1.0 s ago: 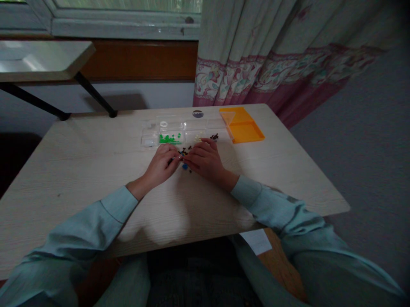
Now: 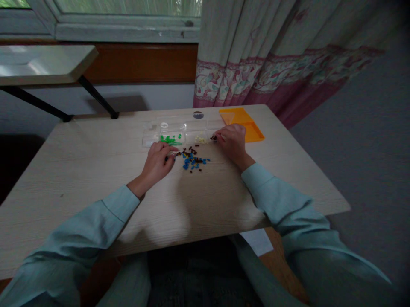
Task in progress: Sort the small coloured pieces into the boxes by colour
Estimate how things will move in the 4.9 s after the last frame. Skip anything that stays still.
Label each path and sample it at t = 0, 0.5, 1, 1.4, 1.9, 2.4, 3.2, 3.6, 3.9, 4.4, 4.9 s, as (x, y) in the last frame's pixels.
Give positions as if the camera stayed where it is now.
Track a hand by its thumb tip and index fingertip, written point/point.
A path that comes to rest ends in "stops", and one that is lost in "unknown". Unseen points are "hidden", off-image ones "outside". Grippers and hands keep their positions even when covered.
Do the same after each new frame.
small dark brown bead: hidden hidden hidden hidden (180, 160) (179, 155) (182, 157) (182, 159) (183, 158) (185, 157) (218, 133)
left hand: (174, 155)/(178, 151) (176, 157)/(177, 151) (177, 157)/(177, 156) (180, 159)/(179, 159) (182, 162)/(181, 161) (179, 156)/(176, 157) (183, 154)/(182, 161) (183, 156)/(181, 162) (183, 155)/(179, 163) (182, 156)/(184, 161) (173, 152)/(177, 153)
right hand: (217, 134)/(217, 136) (216, 135)/(215, 137) (215, 136)/(213, 138) (214, 136)/(213, 139) (213, 136)/(212, 139) (205, 143)/(204, 144) (186, 162)/(184, 159) (185, 164)/(184, 162) (186, 163)/(183, 161) (189, 159)/(188, 158) (222, 131)/(220, 132)

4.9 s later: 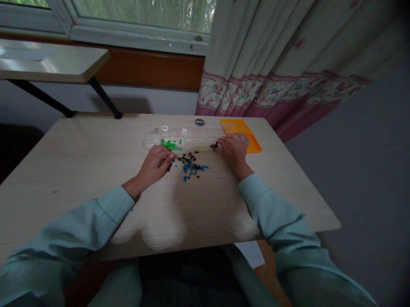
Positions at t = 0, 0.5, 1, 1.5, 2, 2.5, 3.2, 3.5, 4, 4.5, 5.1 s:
small dark brown bead: hidden (169, 169) (169, 169) (171, 168) (174, 166) (176, 162) (180, 157) (183, 162) (193, 155) (219, 142) hidden
left hand: (173, 156)/(176, 158) (172, 157)/(175, 155) (171, 172)/(170, 166) (172, 172)/(171, 168) (175, 172)/(171, 165) (178, 163)/(175, 163) (179, 159)/(178, 159) (182, 161)/(182, 165) (179, 160)/(181, 163) (171, 160)/(173, 157) (176, 170)/(178, 162)
right hand: (222, 139)/(220, 140) (221, 140)/(220, 141) (220, 141)/(219, 143) (218, 142)/(218, 144) (216, 143)/(214, 145) (195, 158)/(193, 158) (186, 167)/(182, 159) (185, 167)/(181, 163) (195, 159)/(192, 157) (221, 143)/(219, 143) (221, 142)/(218, 142)

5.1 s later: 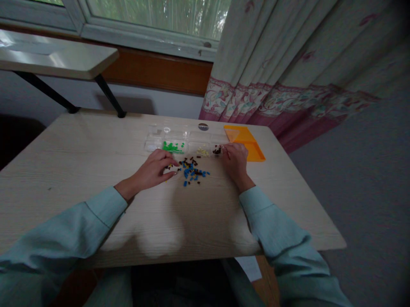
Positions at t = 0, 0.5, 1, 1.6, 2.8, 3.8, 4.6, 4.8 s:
small dark brown bead: hidden (177, 171) (176, 166) (182, 169) (223, 148) hidden hidden hidden
small dark brown bead: hidden hidden hidden hidden (166, 167) (166, 166) (181, 170) (180, 169)
left hand: (176, 173)/(178, 166) (178, 175)/(177, 170) (176, 169)/(174, 168) (181, 168)/(179, 170) (165, 172)/(166, 164) (166, 169)/(166, 167) (183, 170)/(177, 174) (180, 168)/(178, 174)
right hand: (223, 148)/(221, 148) (221, 148)/(219, 150) (206, 157)/(203, 156) (184, 173)/(182, 171) (225, 148)/(222, 149) (224, 148)/(222, 150) (182, 174)/(182, 171) (182, 174)/(181, 173)

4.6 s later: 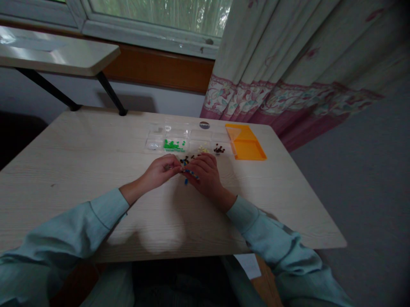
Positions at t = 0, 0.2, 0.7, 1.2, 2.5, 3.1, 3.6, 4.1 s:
small dark brown bead: (182, 168) (182, 168) (227, 144) hidden hidden hidden hidden hidden
small dark brown bead: hidden hidden (171, 166) (171, 166) (170, 164) (181, 160) (183, 164) (211, 149)
left hand: (184, 168)/(178, 172) (182, 167)/(179, 172) (165, 158)/(168, 158) (169, 167)/(171, 163) (170, 165)/(168, 165) (181, 160)/(178, 166) (183, 164)/(182, 169) (175, 163)/(180, 161)
right hand: (183, 173)/(183, 170) (183, 172)/(182, 171) (228, 145)/(226, 145) (225, 145)/(223, 147) (221, 147)/(218, 149) (184, 170)/(182, 161) (186, 169)/(185, 166) (213, 151)/(213, 151)

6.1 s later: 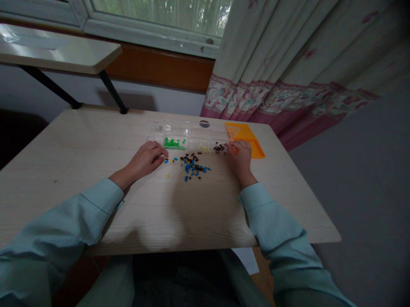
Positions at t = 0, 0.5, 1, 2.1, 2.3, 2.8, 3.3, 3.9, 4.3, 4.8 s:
small dark brown bead: hidden hidden hidden (166, 156) (166, 155) (181, 163) (181, 166) (225, 145) hidden hidden
left hand: (165, 158)/(167, 157) (165, 158)/(168, 157) (166, 159)/(165, 157) (165, 157)/(162, 157) (168, 158)/(164, 158) (182, 163)/(179, 170) (181, 164)/(177, 173) (164, 151)/(165, 155) (166, 154)/(166, 157) (166, 156)/(168, 152)
right hand: (228, 144)/(226, 146) (229, 144)/(226, 146) (227, 144)/(225, 146) (227, 144)/(225, 147) (226, 144)/(224, 147) (182, 172)/(181, 166) (183, 173)/(180, 173) (227, 144)/(225, 145) stops

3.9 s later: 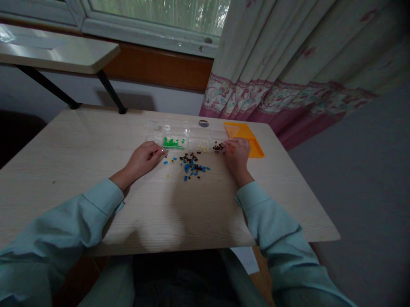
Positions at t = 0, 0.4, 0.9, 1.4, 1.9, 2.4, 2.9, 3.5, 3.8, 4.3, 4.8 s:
small dark brown bead: hidden hidden hidden (167, 156) (174, 155) (181, 162) (181, 167) (228, 139) stops
left hand: (164, 151)/(165, 155) (165, 153)/(166, 156) (166, 156)/(167, 152) (167, 157)/(165, 157) (171, 156)/(170, 157) (180, 164)/(182, 156) (177, 164)/(182, 158) (171, 161)/(175, 156) stops
right hand: (226, 143)/(225, 144) (227, 143)/(224, 145) (226, 144)/(223, 145) (224, 144)/(221, 146) (206, 152)/(204, 153) (184, 171)/(180, 164) (185, 171)/(183, 169) (232, 141)/(230, 142) stops

